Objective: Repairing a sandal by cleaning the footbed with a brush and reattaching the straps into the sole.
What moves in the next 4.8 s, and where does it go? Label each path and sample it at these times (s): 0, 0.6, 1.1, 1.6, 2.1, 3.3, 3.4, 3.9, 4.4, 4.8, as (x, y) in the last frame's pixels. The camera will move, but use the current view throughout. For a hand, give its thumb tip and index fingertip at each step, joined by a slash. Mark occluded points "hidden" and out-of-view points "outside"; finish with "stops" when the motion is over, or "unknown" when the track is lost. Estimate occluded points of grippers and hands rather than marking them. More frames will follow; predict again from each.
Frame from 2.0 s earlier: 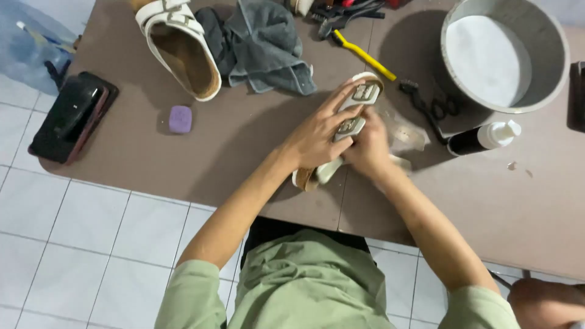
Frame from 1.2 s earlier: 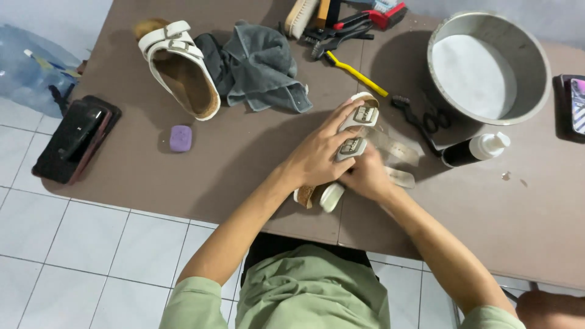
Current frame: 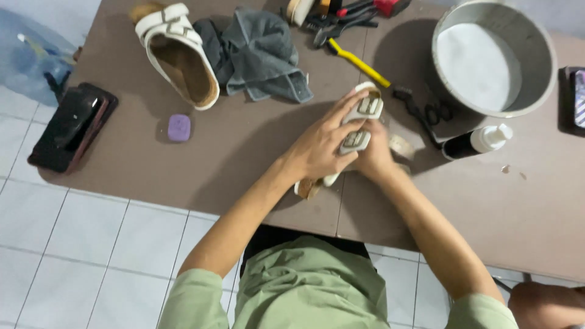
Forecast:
white sandal with unbuckled straps: (342, 142) (337, 141) (338, 141) (337, 138) (336, 143) (335, 144) (333, 142) (321, 136) stops
white-headed brush with gray handle: (333, 177) (341, 166) (336, 179) (337, 174) (339, 169) (326, 188) (336, 188) (381, 191) (382, 181) (382, 181)
left hand: (356, 157)/(363, 128) (352, 152)/(360, 119) (355, 153)/(359, 127) (356, 156)/(360, 124) (351, 154)/(358, 120) (347, 154)/(354, 122) (349, 152)/(354, 120) (316, 128)/(323, 90) (324, 131)/(317, 92) (323, 128)/(313, 95)
right hand: (371, 113)/(374, 122) (346, 126)/(355, 132) (340, 149)/(347, 141) (345, 132)/(352, 129) (345, 130)/(358, 134) (320, 149)/(331, 146) (356, 115)/(362, 124) (398, 166)/(407, 182) (350, 182)/(327, 157) (352, 186)/(332, 161)

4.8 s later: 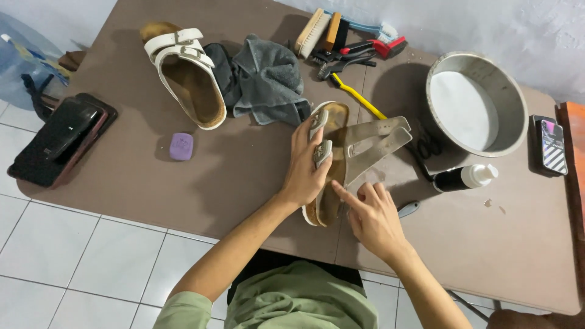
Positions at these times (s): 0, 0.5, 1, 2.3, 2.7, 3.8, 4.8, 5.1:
white-headed brush with gray handle: (402, 212) (402, 212) (402, 212) (394, 224) (394, 226) hidden hidden (317, 191)
left hand: (332, 154)/(325, 121) (322, 148)/(322, 118) (322, 142)/(324, 113) (320, 146)/(318, 115) (346, 161)/(344, 147) (355, 163)/(350, 150) (351, 162)/(350, 147) (349, 165)/(348, 147)
right hand: (353, 211)/(336, 185) (383, 173)/(377, 144) (377, 170)/(377, 156) (395, 221)/(386, 204) (394, 226)/(394, 219) (333, 150)/(338, 150) (332, 146)/(340, 151) (326, 157)/(331, 152)

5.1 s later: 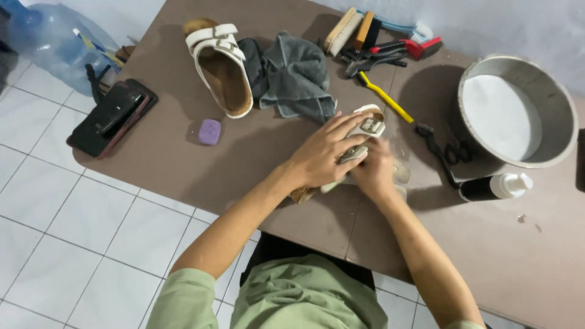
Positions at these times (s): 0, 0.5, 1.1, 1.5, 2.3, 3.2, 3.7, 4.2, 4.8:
white sandal with unbuckled straps: (342, 154) (342, 157) (336, 153) (338, 156) (342, 159) (339, 148) (320, 147) (331, 133) (331, 133)
white-headed brush with gray handle: (333, 184) (322, 193) (330, 177) (329, 181) (319, 200) (392, 176) stops
black-handled scissors: (454, 146) (454, 146) (454, 146) (454, 146) (454, 146) (458, 144) (440, 130) (412, 196) (406, 226)
left hand: (366, 160)/(367, 142) (367, 161)/(367, 144) (364, 154)/(366, 137) (367, 155)/(369, 139) (368, 161)/(368, 145) (358, 143)/(360, 131) (314, 125)/(297, 113) (402, 176)/(396, 136) (400, 185)/(405, 157)
right hand: (347, 153)/(352, 149) (328, 162)/(339, 157) (339, 150)/(347, 145) (341, 149)/(349, 142) (318, 171)/(329, 164) (445, 148)/(451, 150) (438, 142)/(449, 131) (425, 229)/(399, 201) (437, 273)/(384, 237)

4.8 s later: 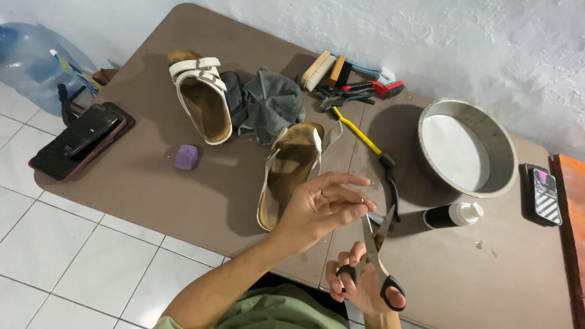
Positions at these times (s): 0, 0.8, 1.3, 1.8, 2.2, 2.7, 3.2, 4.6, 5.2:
white sandal with unbuckled straps: (289, 175) (289, 175) (289, 175) (289, 175) (289, 175) (289, 175) (293, 144) (313, 183) (326, 178)
white-headed brush with gray handle: (372, 217) (372, 217) (372, 217) (372, 217) (372, 217) (372, 217) (372, 217) (355, 192) (357, 193)
black-handled scissors: (372, 252) (376, 251) (394, 232) (417, 227) (415, 206) (410, 189) (411, 164) (408, 170) (408, 170)
left hand: (364, 213)/(368, 187) (381, 212)/(397, 150) (323, 216)/(325, 167) (332, 260)/(346, 230) (315, 233)/(336, 217) (256, 132)/(257, 118) (275, 134)/(277, 122) (332, 184)/(335, 180) (328, 191)/(335, 167)
right hand: (402, 299)/(354, 265) (402, 297)/(357, 263) (411, 271)/(376, 241) (424, 260)/(405, 229) (414, 225)/(405, 211) (403, 205)/(411, 194) (405, 179)/(418, 172) (347, 197)/(358, 186) (342, 200)/(359, 192)

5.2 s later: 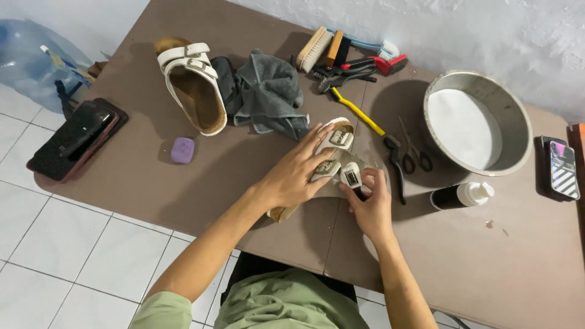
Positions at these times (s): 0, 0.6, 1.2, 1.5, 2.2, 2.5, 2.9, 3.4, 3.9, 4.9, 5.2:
white sandal with unbuckled straps: (318, 170) (326, 174) (324, 175) (323, 174) (324, 174) (336, 160) stops
white-headed brush with gray handle: (356, 182) (340, 193) (344, 190) (349, 184) (312, 212) (340, 185) (320, 200) (365, 171) (322, 200) (351, 183) (361, 174)
left hand: (328, 179)/(335, 153) (343, 187)/(342, 165) (340, 189)/(340, 166) (340, 187)/(339, 165) (340, 188)/(341, 164) (349, 172)/(352, 149) (351, 174)/(354, 154) stops
right hand: (344, 186)/(361, 177) (321, 189)/(328, 178) (325, 191)/(343, 172) (328, 188)/(340, 168) (306, 209)/(317, 185) (322, 187)/(340, 173) (305, 202)/(321, 180) (345, 172)/(360, 159) (312, 201)/(325, 184) (326, 180)/(337, 166) (339, 174)/(356, 166)

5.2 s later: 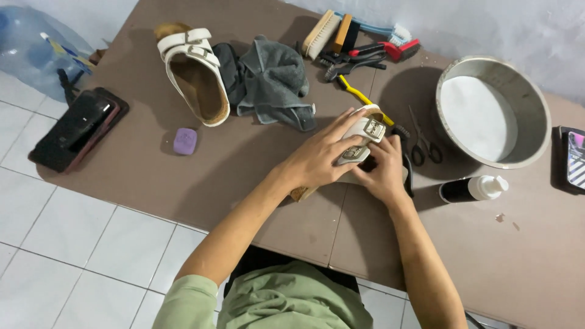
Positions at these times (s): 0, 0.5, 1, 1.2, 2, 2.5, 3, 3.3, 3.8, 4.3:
white-headed brush with gray handle: (366, 165) (331, 187) (327, 191) (350, 176) (325, 192) (361, 166) (324, 192) (327, 189) (362, 167) (323, 193)
right hand: (342, 165)/(360, 157) (320, 184)/(334, 169) (315, 192)/(328, 175) (327, 176)/(340, 157) (319, 197)/(327, 181) (338, 163)/(348, 150) (318, 196)/(328, 182) (321, 192)/(330, 179) (341, 165)/(349, 150) (317, 199)/(330, 185)

